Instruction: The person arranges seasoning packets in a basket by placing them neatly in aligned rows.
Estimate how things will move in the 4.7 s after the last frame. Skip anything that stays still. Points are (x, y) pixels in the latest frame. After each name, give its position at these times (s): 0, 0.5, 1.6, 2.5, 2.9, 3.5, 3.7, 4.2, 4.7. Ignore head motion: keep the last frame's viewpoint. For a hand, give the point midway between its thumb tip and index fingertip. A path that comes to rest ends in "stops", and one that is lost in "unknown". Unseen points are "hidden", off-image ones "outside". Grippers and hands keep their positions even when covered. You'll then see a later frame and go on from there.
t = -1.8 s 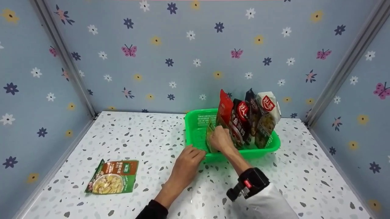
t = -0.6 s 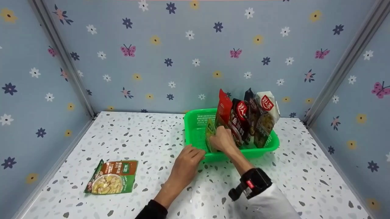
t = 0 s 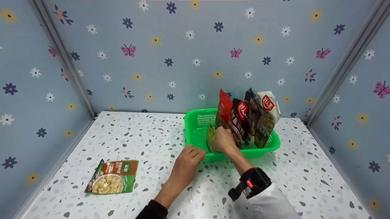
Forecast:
right hand: (213, 137) (214, 136) (212, 135) (213, 132) (212, 133) (210, 132) (210, 134) (204, 135) (206, 133)

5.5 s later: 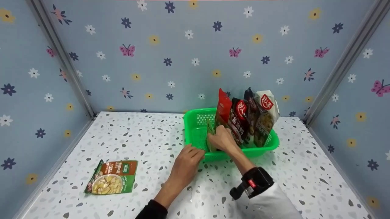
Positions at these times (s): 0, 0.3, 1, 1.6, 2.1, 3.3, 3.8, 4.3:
left hand: (201, 152) (201, 152) (201, 152) (201, 152) (201, 152) (198, 151) (147, 148) (120, 160)
right hand: (209, 133) (212, 133) (211, 132) (209, 124) (217, 133) (215, 150) stops

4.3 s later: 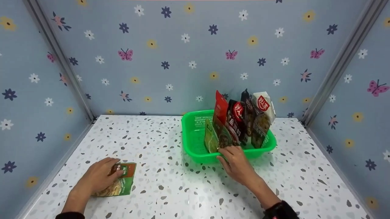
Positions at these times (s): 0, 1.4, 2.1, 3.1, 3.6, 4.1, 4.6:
green and brown seasoning packet with a soup bowl picture: (117, 181) (146, 179) (192, 150) (215, 161) (215, 161) (223, 149) (229, 142)
left hand: (119, 162) (140, 163) (175, 140) (201, 147) (200, 147) (194, 146) (197, 153)
right hand: (213, 151) (213, 151) (214, 146) (219, 158) (220, 159) (227, 148) (233, 141)

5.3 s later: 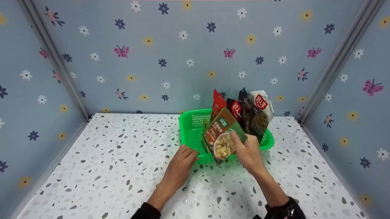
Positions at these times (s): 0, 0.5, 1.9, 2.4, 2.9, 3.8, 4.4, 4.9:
green and brown seasoning packet with a soup bowl picture: (224, 135) (203, 129) (198, 137) (193, 136) (189, 137) (188, 134) (194, 136) (197, 133)
right hand: (226, 134) (204, 127) (199, 138) (195, 140) (188, 138) (189, 139) (196, 137) (197, 139)

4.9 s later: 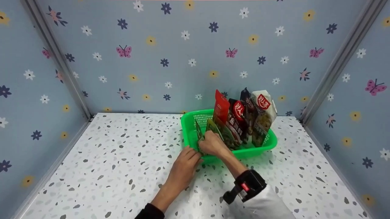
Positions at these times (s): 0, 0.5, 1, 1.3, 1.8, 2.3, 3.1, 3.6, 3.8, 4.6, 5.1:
yellow-green seasoning packet: (214, 128) (214, 128) (214, 128) (214, 128) (214, 128) (214, 128) (214, 128) (214, 128) (214, 128) (213, 136) (211, 137)
green and brown seasoning packet with a soup bowl picture: (199, 133) (201, 132) (198, 134) (194, 136) (191, 136) (192, 135) (198, 136) (192, 136) (192, 135) (194, 139) (194, 139)
right hand: (199, 139) (198, 136) (197, 137) (196, 139) (193, 139) (194, 137) (201, 139) (195, 140) (193, 140) (213, 127) (212, 128)

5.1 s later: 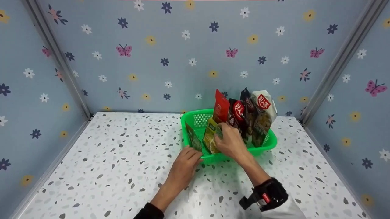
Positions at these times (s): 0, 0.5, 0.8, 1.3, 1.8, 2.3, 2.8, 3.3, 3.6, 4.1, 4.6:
yellow-green seasoning packet: (211, 136) (206, 137) stops
right hand: (212, 128) (206, 135) (202, 133) (201, 129) (201, 130) (203, 128) (200, 133) (200, 135) (200, 133) stops

